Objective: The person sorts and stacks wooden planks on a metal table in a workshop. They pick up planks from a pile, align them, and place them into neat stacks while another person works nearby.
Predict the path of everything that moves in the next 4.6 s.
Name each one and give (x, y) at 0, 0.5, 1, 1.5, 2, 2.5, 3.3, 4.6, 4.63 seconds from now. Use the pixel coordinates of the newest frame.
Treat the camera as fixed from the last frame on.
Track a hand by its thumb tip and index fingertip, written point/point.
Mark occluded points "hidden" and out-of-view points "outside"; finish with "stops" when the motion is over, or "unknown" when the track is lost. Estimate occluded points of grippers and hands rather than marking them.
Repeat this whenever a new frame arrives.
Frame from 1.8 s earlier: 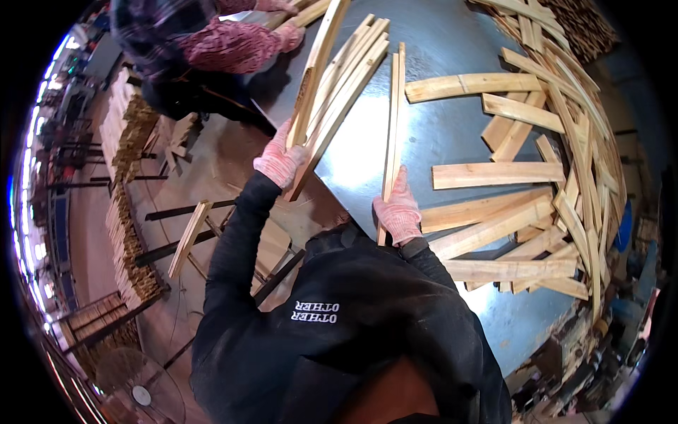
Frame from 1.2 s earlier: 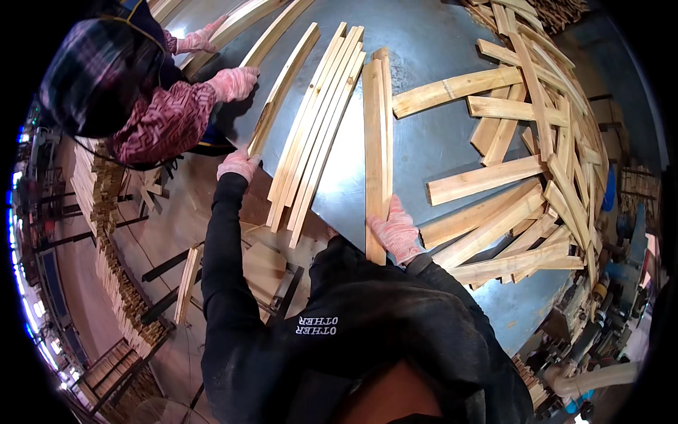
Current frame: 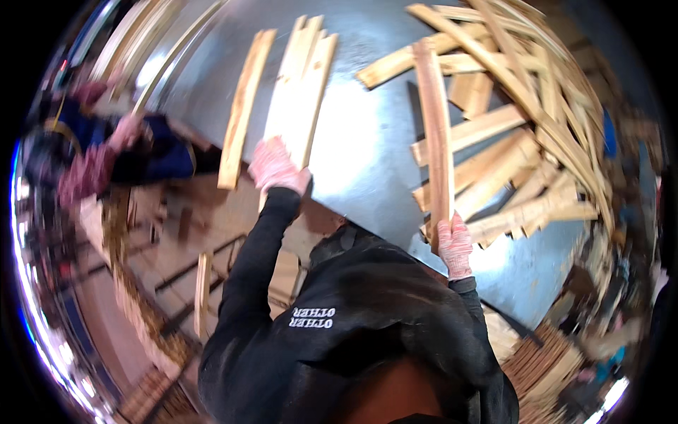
reddish wooden plank: (435, 140) (495, 364) (454, 363) hidden hidden hidden hidden hidden hidden
bundle of knotty planks: (408, 59) (408, 59) (408, 59) (408, 59) (408, 59) (427, 85) (433, 119) (399, 114) (399, 113)
tan wooden plank: (477, 64) (477, 64) (477, 64) (477, 64) (464, 44) (472, 82) (496, 133) hidden hidden
left hand: (306, 164)/(274, 133) (323, 164)/(294, 128) (383, 185)/(378, 140) (388, 191)/(381, 159) (391, 118)/(372, 89) (409, 111)/(412, 116) (430, 148)/(434, 159) (380, 187)/(347, 155) (380, 186)/(348, 156)
right hand: (442, 222)/(452, 211) (459, 358)/(461, 361) (440, 352)/(437, 353) (466, 360)/(465, 364) (482, 108)/(507, 91) (488, 147)/(460, 140) (474, 162)/(478, 163) (429, 136)/(441, 129) (449, 126)/(463, 125)

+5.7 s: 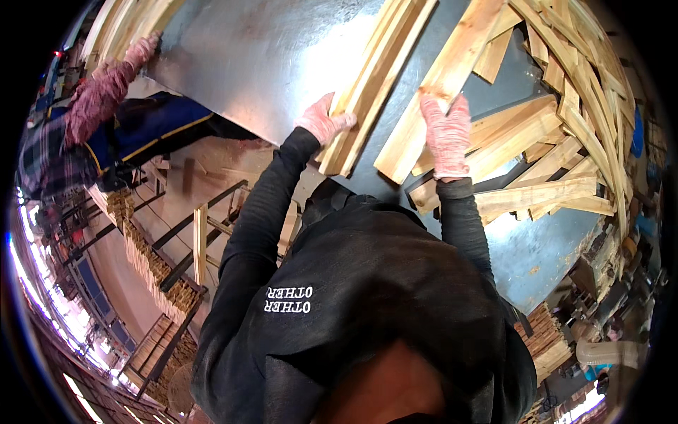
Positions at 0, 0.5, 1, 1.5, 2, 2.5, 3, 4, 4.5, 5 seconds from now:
bundle of knotty planks: (374, 83) (344, 56) (339, 46) (287, 28) (267, 35) stops
pinkish flat plank: (440, 90) (409, 79) stops
bundle of pale planks: hidden hidden hidden outside outside (399, 3) (486, 67) (397, 32) (385, 32) (429, 69)
left hand: (354, 118)/(336, 97) (321, 137)/(284, 96) (316, 100)/(311, 98) (263, 112)/(236, 86) (315, 82)/(289, 56) (405, 15)/(408, 22) (433, 87)/(454, 89) (400, 114)/(401, 100) (390, 92)/(389, 78) (426, 105)/(419, 93)
right hand: (423, 96)/(443, 93) (327, 120)/(337, 102) (322, 110)/(335, 96) (489, 56)/(503, 38) outside (455, 49)/(475, 26) (421, 155)/(449, 107) outside (482, 42)/(492, 39) (534, 107)/(569, 132)

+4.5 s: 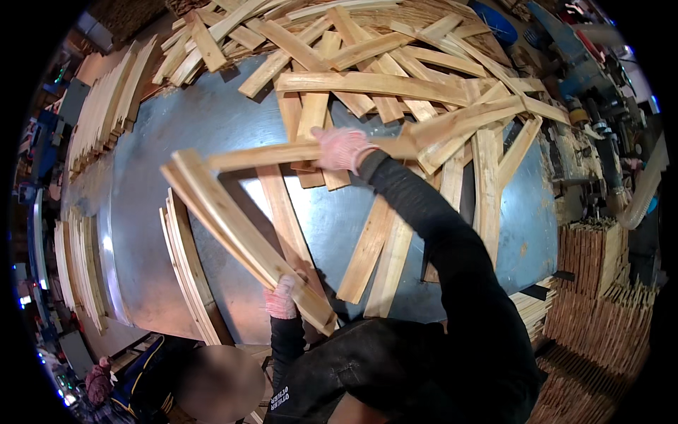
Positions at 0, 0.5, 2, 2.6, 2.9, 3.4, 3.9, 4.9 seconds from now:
bundle of pale planks: (249, 238) (303, 220) (219, 259) (236, 267) (277, 234) (283, 234) (285, 234) (205, 285)
pair of wooden planks: hidden (443, 139) (300, 91) (312, 187) (296, 215) (291, 218) (296, 226) (213, 279)
left hand: (288, 274)/(282, 259) (326, 242)/(317, 234) (245, 295)/(226, 285) (253, 286)/(246, 277) (303, 248)/(272, 250) (321, 257)/(269, 246) (293, 249)/(264, 250) (199, 304)/(206, 277)
right hand: (315, 159)/(322, 142) (396, 159)/(438, 141) (374, 114)/(371, 77) (355, 219)/(344, 223) (317, 267)/(323, 245) (327, 282)/(337, 257) (321, 263)/(308, 239) (246, 339)/(240, 287)

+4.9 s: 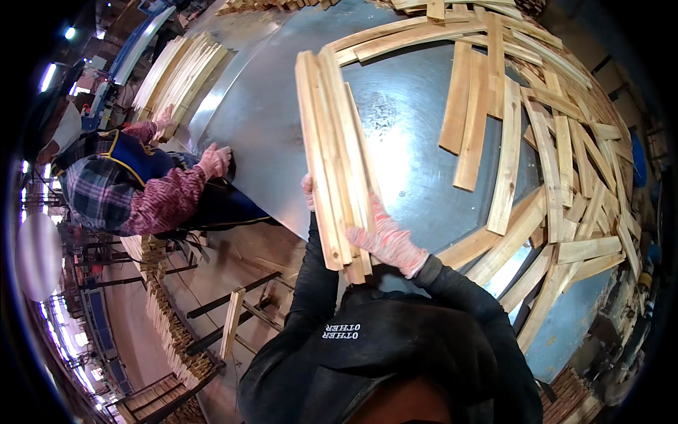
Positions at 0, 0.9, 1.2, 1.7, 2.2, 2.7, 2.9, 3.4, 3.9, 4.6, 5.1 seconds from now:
pinkish flat plank: hidden (370, 173) (403, 183) (444, 227) (461, 243) (450, 226) (451, 221) (455, 221) (365, 135) (404, 167) (379, 163)
bundle of pale planks: (335, 164) (292, 164) stops
light wooden plank: hidden (502, 261) (507, 247) (524, 257) hidden hidden hidden hidden hidden hidden hidden
bunch of tan planks: hidden hidden hidden hidden (564, 244) (505, 168) (496, 160) (530, 223) (515, 179) (420, 187) (396, 180)
left hand: (309, 176)/(334, 159) (346, 198)/(327, 180) (410, 229)/(416, 217) (438, 266)/(442, 257) (462, 271)/(459, 265) (455, 270)/(450, 268) (458, 270)/(455, 262) (463, 263)/(457, 260) (385, 175)/(362, 172) (415, 241)/(375, 205) (391, 248)/(349, 214)
right hand: (347, 233)/(366, 189) (374, 223)/(383, 204) (466, 253)/(499, 233) (492, 290)/(502, 273) (558, 240)/(562, 219) (488, 168)/(468, 132) (493, 162)/(484, 130) (526, 222)/(546, 180) (520, 150)/(513, 139) (465, 131)/(482, 101) (473, 138)/(477, 101)

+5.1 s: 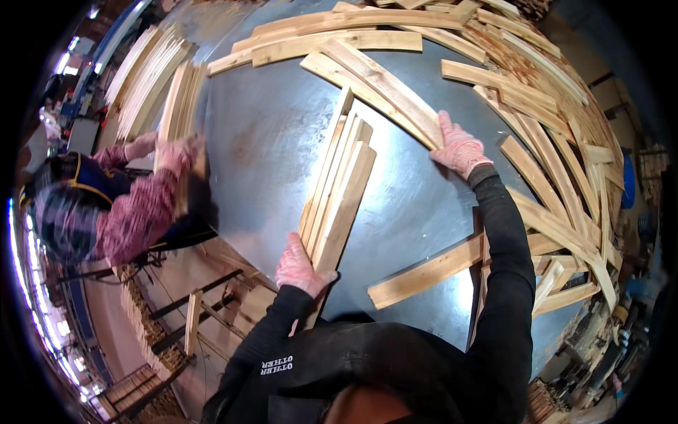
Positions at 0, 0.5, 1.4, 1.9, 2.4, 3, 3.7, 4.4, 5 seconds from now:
bunch of tan planks: (339, 201) (335, 213) (332, 215) (339, 209) (293, 189) (263, 164) (261, 187) stops
pair of pale planks: (376, 93) (370, 193) (346, 185) hidden hidden hidden hidden hidden hidden
grained wooden plank: hidden hidden (319, 201) (423, 191) (418, 200) (425, 191) (371, 217) (342, 171) (313, 213)
yellow grained plank: hidden (441, 143) (441, 143) (441, 143) (441, 143) (441, 143) (441, 143) (441, 143) (440, 188)
bunch of wide planks: hidden hidden hidden hidden (473, 323) (473, 323) (486, 306) (480, 278) (513, 278)
left hand: (330, 273)/(287, 236) (332, 239)/(297, 209) (334, 275)/(330, 253) (345, 265)/(315, 227) (281, 238)/(279, 227) (264, 230)/(233, 203) (336, 257)/(331, 242) (357, 214)/(345, 179) (397, 215)/(426, 220)
right hand: (436, 156)/(448, 112) (351, 262)/(375, 239) (336, 260)/(351, 220) (402, 262)/(430, 234) (292, 258)/(314, 221) (410, 251)/(442, 230) (483, 347)/(513, 337) (468, 339)/(500, 318) (487, 337)/(520, 327)

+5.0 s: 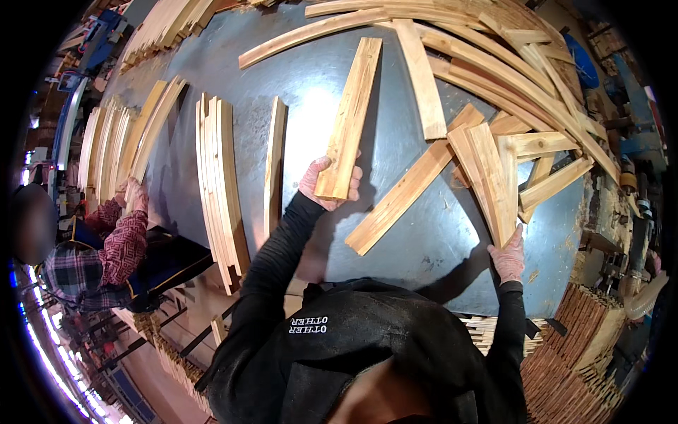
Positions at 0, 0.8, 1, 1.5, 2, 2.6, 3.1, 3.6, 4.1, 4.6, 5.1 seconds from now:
yellow grained plank: (350, 117) (306, 162) (285, 25) hidden hidden hidden hidden hidden hidden hidden hidden
bunch of wide planks: (489, 180) (398, 137) (402, 137) (422, 157) (388, 164) (362, 158) (355, 157) (359, 167) (339, 170) (327, 178) (310, 173)
pair of reddish planks: hidden hidden hidden hidden hidden (436, 47) (426, 63) (430, 156) (369, 167) hidden hidden
orange-tan wooden plank: (411, 182) (411, 182) (411, 182) (411, 182) (411, 182) (411, 182) (411, 182) (411, 182) (411, 182) (416, 213) (436, 114)
left hand: (327, 158)/(361, 154) (310, 242)/(337, 219) (248, 64)/(306, 58) (402, 189)/(415, 193) (386, 174)/(388, 175) (369, 191)/(373, 186) (365, 192)/(371, 194) (366, 178)/(356, 181) (353, 190)/(314, 169) (321, 183)/(310, 166) (316, 192)/(276, 168)
right hand: (493, 249)/(522, 226) (434, 198)/(449, 174) (433, 202)/(452, 173) (433, 187)/(424, 175) (412, 187)/(407, 186) (404, 104)/(411, 81) (434, 88)/(451, 66) (446, 151)/(420, 155) (367, 175)/(373, 177) (419, 232)/(395, 208) (469, 81)/(432, 71)

